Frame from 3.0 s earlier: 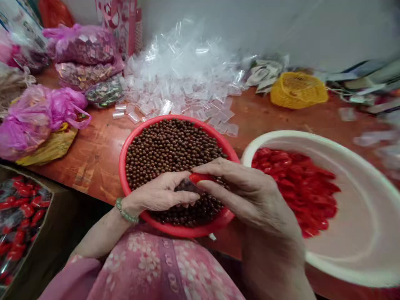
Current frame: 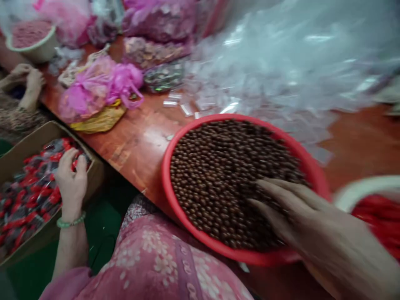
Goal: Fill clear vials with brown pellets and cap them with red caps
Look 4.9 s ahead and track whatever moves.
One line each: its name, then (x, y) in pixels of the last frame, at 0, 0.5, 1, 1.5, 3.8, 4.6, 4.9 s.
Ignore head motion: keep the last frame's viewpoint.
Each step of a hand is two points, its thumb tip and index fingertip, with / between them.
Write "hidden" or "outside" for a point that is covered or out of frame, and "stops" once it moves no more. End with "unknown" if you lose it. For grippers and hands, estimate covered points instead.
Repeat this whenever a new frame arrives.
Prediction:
clear plastic vial: hidden hidden hidden (179, 97) (244, 169) (258, 164) (276, 169)
left hand: (83, 157)/(81, 152) (212, 152)/(218, 132) (185, 112)/(186, 102) (191, 105)/(188, 92) (177, 130)/(178, 125) (173, 138)/(171, 140) (195, 148)/(196, 127)
right hand: (258, 202)/(252, 186) (295, 186)/(297, 174) (341, 157)/(334, 160) (335, 150)/(317, 148) (236, 175)/(233, 169) (253, 177)/(244, 156) (271, 182)/(254, 156)

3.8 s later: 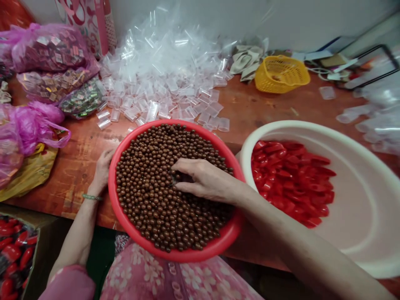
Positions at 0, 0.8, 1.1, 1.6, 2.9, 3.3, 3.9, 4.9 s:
clear plastic vial: (177, 176) (178, 177) (186, 184) (185, 194) (149, 179) (169, 192) (153, 186) (155, 196)
red plastic cap: hidden hidden hidden hidden hidden hidden (176, 197) (190, 178)
left hand: (117, 158)/(117, 150) (116, 168)/(116, 169) (124, 190)/(117, 167) (187, 206)/(188, 185) (171, 193)/(160, 172) (195, 205)/(182, 189) (171, 187)/(167, 176) (172, 201)/(170, 195)
right hand: (174, 185)/(171, 179) (179, 193)/(168, 172) (187, 200)/(170, 177) (190, 214)/(177, 192) unknown

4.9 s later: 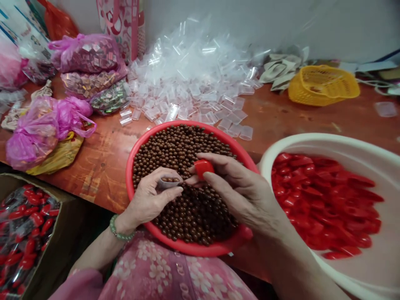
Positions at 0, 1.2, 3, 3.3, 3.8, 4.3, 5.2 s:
clear plastic vial: (168, 182) (178, 182) hidden hidden hidden hidden hidden
red plastic cap: (204, 168) (185, 171) hidden hidden hidden hidden hidden
left hand: (184, 188)/(183, 184) (200, 187)/(184, 195) (34, 211)/(18, 209) (114, 161)/(111, 154) (146, 146)/(150, 138) unknown
right hand: (202, 175)/(193, 158) (188, 175)/(179, 164) unknown

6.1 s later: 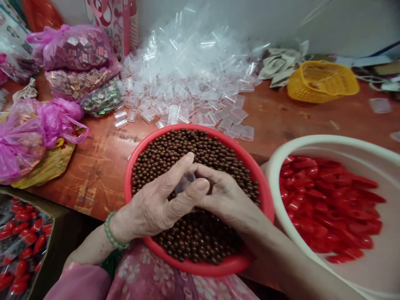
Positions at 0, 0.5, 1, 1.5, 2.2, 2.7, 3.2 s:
clear plastic vial: (186, 182) (190, 184) (193, 184) (198, 193) (206, 203) (199, 203) (193, 193)
left hand: (188, 206)/(199, 182) (140, 163)/(141, 153) unknown
right hand: (179, 189)/(178, 180) (214, 183)/(207, 192) (190, 196)/(182, 180) (197, 209)/(181, 186) (212, 213)/(214, 205) (209, 213)/(225, 210) (202, 206)/(219, 208)

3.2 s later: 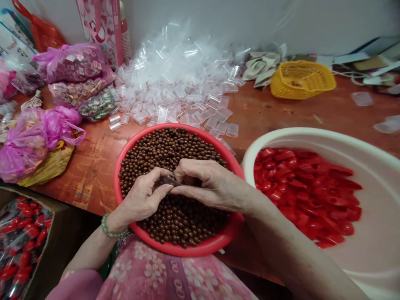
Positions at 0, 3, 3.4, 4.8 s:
clear plastic vial: (167, 180) (157, 173) (161, 177) hidden
left hand: (172, 185)/(176, 183) (169, 187)/(166, 166) (174, 190)/(171, 172) unknown

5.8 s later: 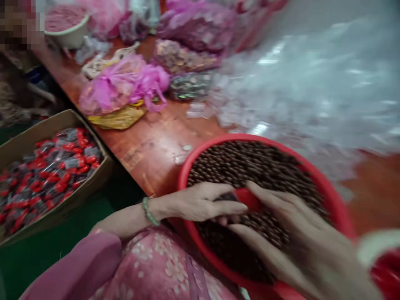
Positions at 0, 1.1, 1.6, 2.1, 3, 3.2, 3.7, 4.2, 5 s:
clear plastic vial: (227, 198) (243, 192) (235, 196) hidden hidden hidden hidden hidden hidden
red plastic cap: (248, 199) (261, 186) (246, 184) hidden hidden hidden hidden hidden hidden
clear plastic vial: hidden hidden hidden hidden hidden hidden (184, 126) (242, 173) (258, 170)
clear plastic vial: hidden hidden hidden hidden hidden hidden (201, 127) (264, 190) (279, 205)
left hand: (271, 219)/(244, 215) (278, 200)/(274, 203) (234, 163)/(250, 173) (55, 158)/(46, 156) (201, 112)/(206, 102) (199, 126)/(200, 119) (196, 135)/(196, 120) (244, 184)/(260, 170) (265, 166)/(282, 160)
right hand: (237, 220)/(242, 186) (224, 207)/(267, 170) unknown

